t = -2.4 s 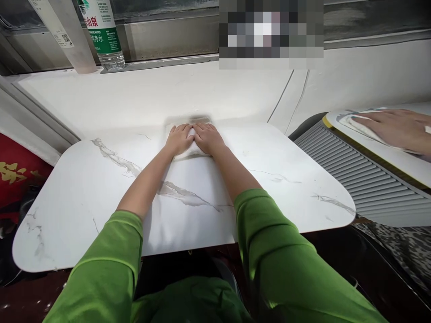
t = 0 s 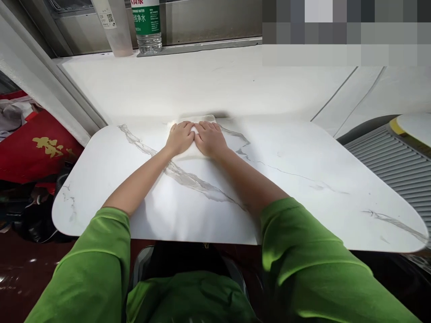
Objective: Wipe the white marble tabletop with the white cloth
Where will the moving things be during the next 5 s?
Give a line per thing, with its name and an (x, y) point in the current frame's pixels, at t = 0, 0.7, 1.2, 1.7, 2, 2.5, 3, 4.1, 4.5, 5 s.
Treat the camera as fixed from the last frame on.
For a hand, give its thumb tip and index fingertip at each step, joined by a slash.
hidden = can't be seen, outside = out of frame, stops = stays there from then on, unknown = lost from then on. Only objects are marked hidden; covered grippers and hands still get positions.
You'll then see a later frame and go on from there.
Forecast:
folded white cloth: (193, 137) (193, 134) (190, 159) (171, 205) (163, 198) (159, 139) (161, 131) (112, 209) (108, 180) (119, 143)
left hand: (190, 131)/(196, 126) (190, 126)/(194, 121) (189, 153)/(193, 144) (169, 203)/(175, 185) (161, 193)/(167, 178) (156, 134)/(161, 128) (158, 125)/(164, 120) (110, 204)/(118, 183) (108, 176)/(116, 162) (118, 140)/(124, 132)
right hand: (197, 133)/(193, 127) (196, 128)/(192, 120) (195, 156)/(193, 144) (174, 207)/(174, 184) (163, 198)/(166, 176) (161, 133)/(159, 130) (164, 126)/(161, 123) (109, 208)/(116, 184) (109, 176)/(114, 162) (119, 139)/(122, 135)

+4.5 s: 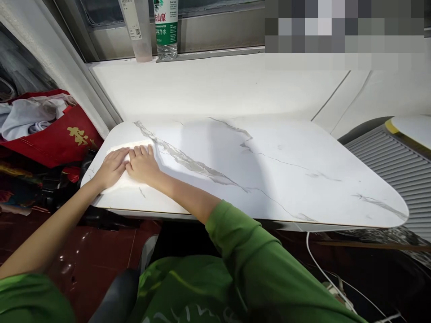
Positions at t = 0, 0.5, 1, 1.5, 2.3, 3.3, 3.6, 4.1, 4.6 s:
folded white cloth: (126, 166) (134, 136) (138, 128) (141, 130) (189, 183) (196, 132) (197, 125) (201, 134) (237, 187)
left hand: (127, 162)/(132, 151) (134, 133)/(139, 127) (138, 123)/(143, 119) (140, 125)/(144, 121) (188, 177)/(188, 163) (196, 127)/(197, 121) (196, 120)/(198, 116) (201, 130)/(202, 122) (250, 184)/(243, 167)
right hand: (128, 162)/(131, 151) (135, 132)/(137, 129) (140, 122)/(141, 121) (143, 124)/(143, 122) (193, 179)/(187, 164) (201, 128)/(194, 122) (202, 122)/(196, 117) (208, 131)/(202, 125) (252, 186)/(241, 169)

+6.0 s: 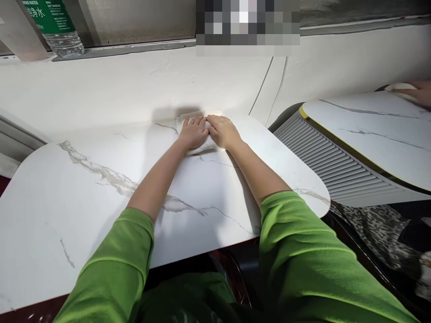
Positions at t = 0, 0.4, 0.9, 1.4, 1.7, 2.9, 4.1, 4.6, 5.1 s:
folded white cloth: (204, 135) (200, 146) (187, 186) (178, 164) (172, 145) (199, 182) (260, 158) (244, 140) (236, 129)
left hand: (206, 128)/(205, 119) (201, 141)/(200, 130) (187, 182)/(188, 164) (176, 160)/(178, 147) (169, 141)/(171, 131) (212, 177)/(205, 159) (268, 152)/(259, 140) (246, 135)/(246, 127) (237, 122)/(238, 115)
right hand: (209, 127)/(203, 120) (205, 140)/(199, 130) (194, 180)/(187, 163) (182, 157)/(175, 147) (175, 139)/(169, 132) (215, 175)/(203, 160) (270, 152)/(255, 141) (253, 133)/(241, 124) (243, 120)/(234, 114)

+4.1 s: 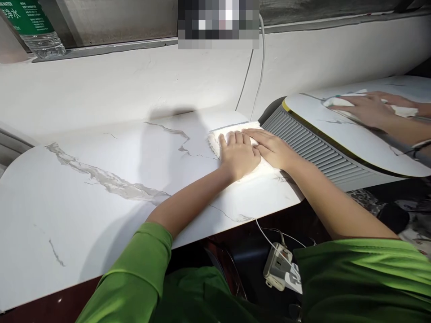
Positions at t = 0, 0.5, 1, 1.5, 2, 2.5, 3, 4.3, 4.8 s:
folded white cloth: (245, 152) (230, 135) (223, 125) (220, 121) (213, 131) (205, 182) (200, 176) (195, 130) (191, 133)
left hand: (251, 145)/(243, 134) (231, 130)/(231, 122) (223, 118)/(224, 111) (220, 114)/(222, 108) (216, 127)/(215, 118) (209, 180)/(208, 163) (203, 172)/(202, 155) (192, 119)/(194, 111) (192, 128)/(192, 118)
right hand: (254, 146)/(240, 135) (237, 128)/(227, 120) (228, 116)/(220, 110) (226, 112)/(218, 106) (220, 126)/(214, 117) (213, 180)/(203, 159) (208, 170)/(197, 153) (196, 115)/(187, 113) (196, 127)/(189, 118)

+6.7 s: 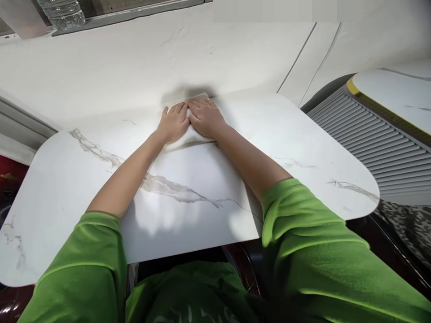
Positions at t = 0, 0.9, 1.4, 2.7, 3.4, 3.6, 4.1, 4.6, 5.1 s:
folded white cloth: (189, 122) (185, 139) (177, 207) (154, 126) (155, 159) (151, 183) (143, 219) (127, 186) (120, 141)
left hand: (187, 117)/(191, 105) (185, 135)/(186, 122) (179, 201)/(180, 177) (153, 115)/(155, 111) (152, 157)/(156, 141) (151, 181)/(153, 162) (139, 216)/(139, 188) (122, 180)/(126, 161) (114, 134)/(119, 125)
right hand: (189, 112)/(183, 105) (190, 133)/(185, 121) (183, 197)/(178, 173) (159, 117)/(155, 113) (158, 154)/(155, 139) (156, 180)/(154, 159) (146, 213)/(141, 187) (128, 180)/(126, 162) (119, 134)/(118, 129)

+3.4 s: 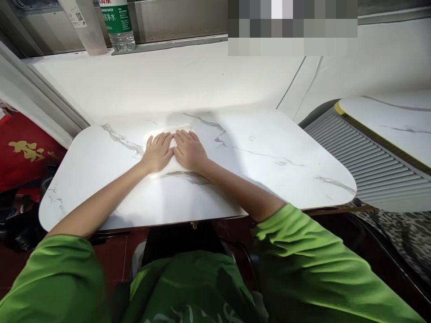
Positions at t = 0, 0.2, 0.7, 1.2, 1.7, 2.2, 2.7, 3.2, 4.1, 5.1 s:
folded white cloth: (172, 151) (168, 169) (161, 194) (148, 170) (142, 136) (143, 130) (142, 140) (128, 178) (96, 176) (105, 137)
left hand: (171, 148)/(174, 137) (169, 166)/(171, 152) (160, 189)/(160, 170) (144, 163)/(148, 150) (138, 129)/(142, 123) (139, 123)/(145, 118) (139, 134)/(143, 126) (125, 175)/(130, 160) (93, 171)/(98, 159) (103, 131)/(108, 126)
right hand: (176, 146)/(173, 135) (173, 165)/(171, 150) (164, 189)/(161, 170) (150, 164)/(148, 150) (143, 129)/(141, 126) (145, 123)/(143, 120) (144, 135)/(142, 127) (127, 177)/(129, 160) (96, 169)/(98, 163) (101, 126)/(108, 130)

